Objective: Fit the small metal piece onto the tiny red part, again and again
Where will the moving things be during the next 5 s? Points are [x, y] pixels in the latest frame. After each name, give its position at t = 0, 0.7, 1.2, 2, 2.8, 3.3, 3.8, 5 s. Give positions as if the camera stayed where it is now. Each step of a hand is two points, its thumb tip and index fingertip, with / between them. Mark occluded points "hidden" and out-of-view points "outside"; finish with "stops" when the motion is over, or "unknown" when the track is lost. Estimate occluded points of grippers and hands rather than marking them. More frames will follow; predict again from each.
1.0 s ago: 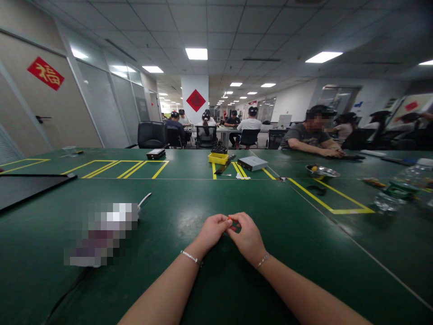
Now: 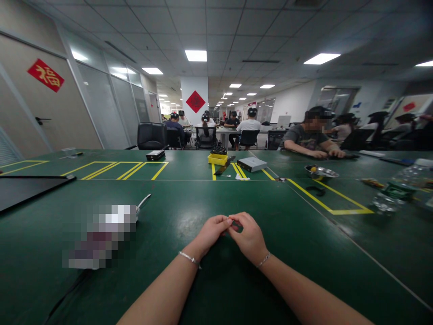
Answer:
tiny red plastic part: [231, 219] [231, 221] [298, 200] [359, 236] stops
small metal piece: [233, 224] [232, 223] [300, 203] [367, 239] hidden hidden hidden hidden
left hand: [232, 220]/[235, 226] [232, 221]/[233, 230] [230, 222]/[231, 219] [220, 228]/[228, 220] [229, 226]/[229, 217] [229, 227]/[230, 219] [229, 228]/[231, 221] [227, 218]/[226, 217]
right hand: [231, 225]/[229, 220] [232, 227]/[231, 223] [294, 204]/[297, 202] unknown

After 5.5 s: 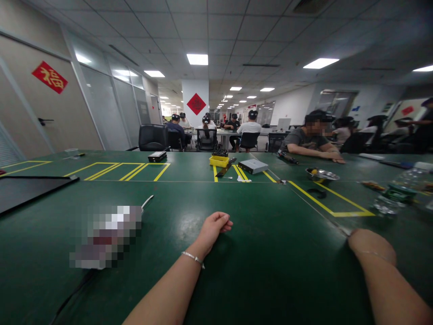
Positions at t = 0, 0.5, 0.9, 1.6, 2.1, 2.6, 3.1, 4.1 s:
tiny red plastic part: [315, 222] [280, 210] [237, 219] stops
left hand: [228, 216]/[229, 220] [231, 218]/[232, 219] [229, 216]/[231, 218] [232, 221]/[229, 221] [224, 212]/[230, 222] [233, 224]/[229, 220] [229, 216]/[231, 224] [234, 222]/[234, 221]

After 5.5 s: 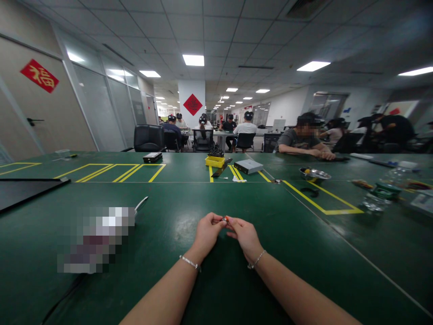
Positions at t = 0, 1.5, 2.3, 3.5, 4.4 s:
tiny red plastic part: [227, 219] hidden [349, 235] stops
small metal piece: [224, 219] hidden [352, 239] hidden [225, 225]
left hand: [225, 222]/[224, 221] [222, 221]/[223, 218] [226, 230]/[227, 218] [227, 231]/[230, 224] [225, 220]/[228, 220]
right hand: [230, 219]/[224, 219] [348, 228]/[348, 227] [297, 215]/[301, 207] [335, 225]/[341, 227] [275, 213]/[274, 205]

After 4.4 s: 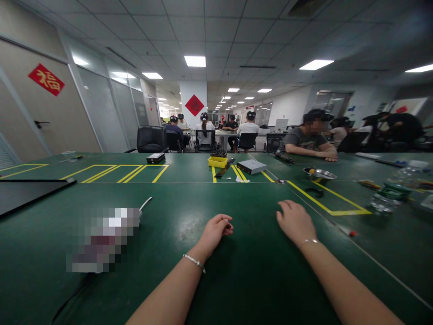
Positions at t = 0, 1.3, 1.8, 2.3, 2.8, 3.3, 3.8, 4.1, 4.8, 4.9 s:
tiny red plastic part: [353, 234] [228, 218] [232, 219] stops
small metal piece: [229, 226] [224, 215] [227, 217] [224, 214] [226, 216] [229, 221] stops
left hand: [229, 221]/[232, 221] [224, 213]/[227, 218] [228, 221]/[227, 216] [222, 214]/[226, 215] [226, 219]/[225, 215] [229, 225]/[229, 221] [228, 219]/[230, 222] [230, 221]/[230, 220] stops
right hand: [280, 214]/[279, 206] [229, 218]/[229, 217] stops

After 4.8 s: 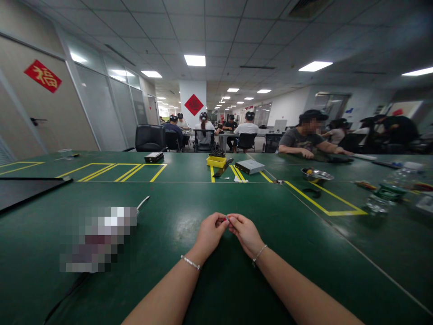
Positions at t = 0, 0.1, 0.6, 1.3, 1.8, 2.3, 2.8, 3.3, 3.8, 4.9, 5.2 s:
tiny red plastic part: [229, 218] [228, 219] [224, 217] [229, 220] [229, 223] [296, 210] [320, 222] [352, 238] stops
small metal piece: [227, 221] [227, 221] [229, 223] [231, 225] [231, 227] [298, 212] [324, 226] [354, 241] [354, 241] [318, 221] [312, 218]
left hand: [228, 222]/[229, 221] [228, 222]/[229, 221] [225, 219]/[226, 220] [230, 221]/[231, 226] [230, 222]/[232, 227] [230, 226]/[229, 220] [225, 234]/[230, 223] [223, 230]/[225, 217] stops
right hand: [230, 218]/[228, 217] [230, 218]/[228, 217] [226, 223]/[222, 216] [229, 227]/[226, 220] [229, 227]/[230, 227] [292, 211]/[296, 212] [347, 237]/[356, 243] [252, 223]/[251, 212] [305, 217]/[310, 212] [340, 231]/[343, 235] [308, 217]/[306, 216]

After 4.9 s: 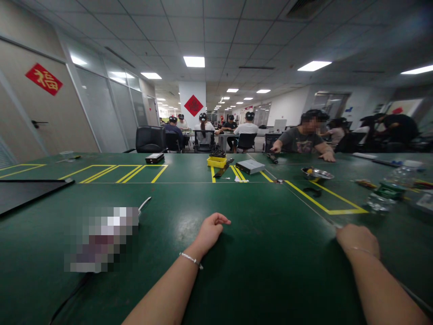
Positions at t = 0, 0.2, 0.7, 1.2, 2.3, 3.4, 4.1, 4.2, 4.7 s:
tiny red plastic part: [352, 236] [352, 236] [352, 236] hidden [255, 219] [233, 219] [229, 221] stops
small metal piece: [319, 220] [313, 217] hidden hidden [227, 221] [230, 222] hidden hidden hidden
left hand: [221, 230]/[227, 222] [222, 231]/[230, 224] [236, 232]/[237, 232] [232, 224]/[234, 222] [232, 226]/[230, 223] [228, 224]/[230, 224] [233, 227]/[233, 229] [232, 226]/[233, 228] [230, 223]/[231, 224]
right hand: [341, 230]/[344, 234] [309, 217]/[307, 215] [236, 236]/[228, 228] unknown

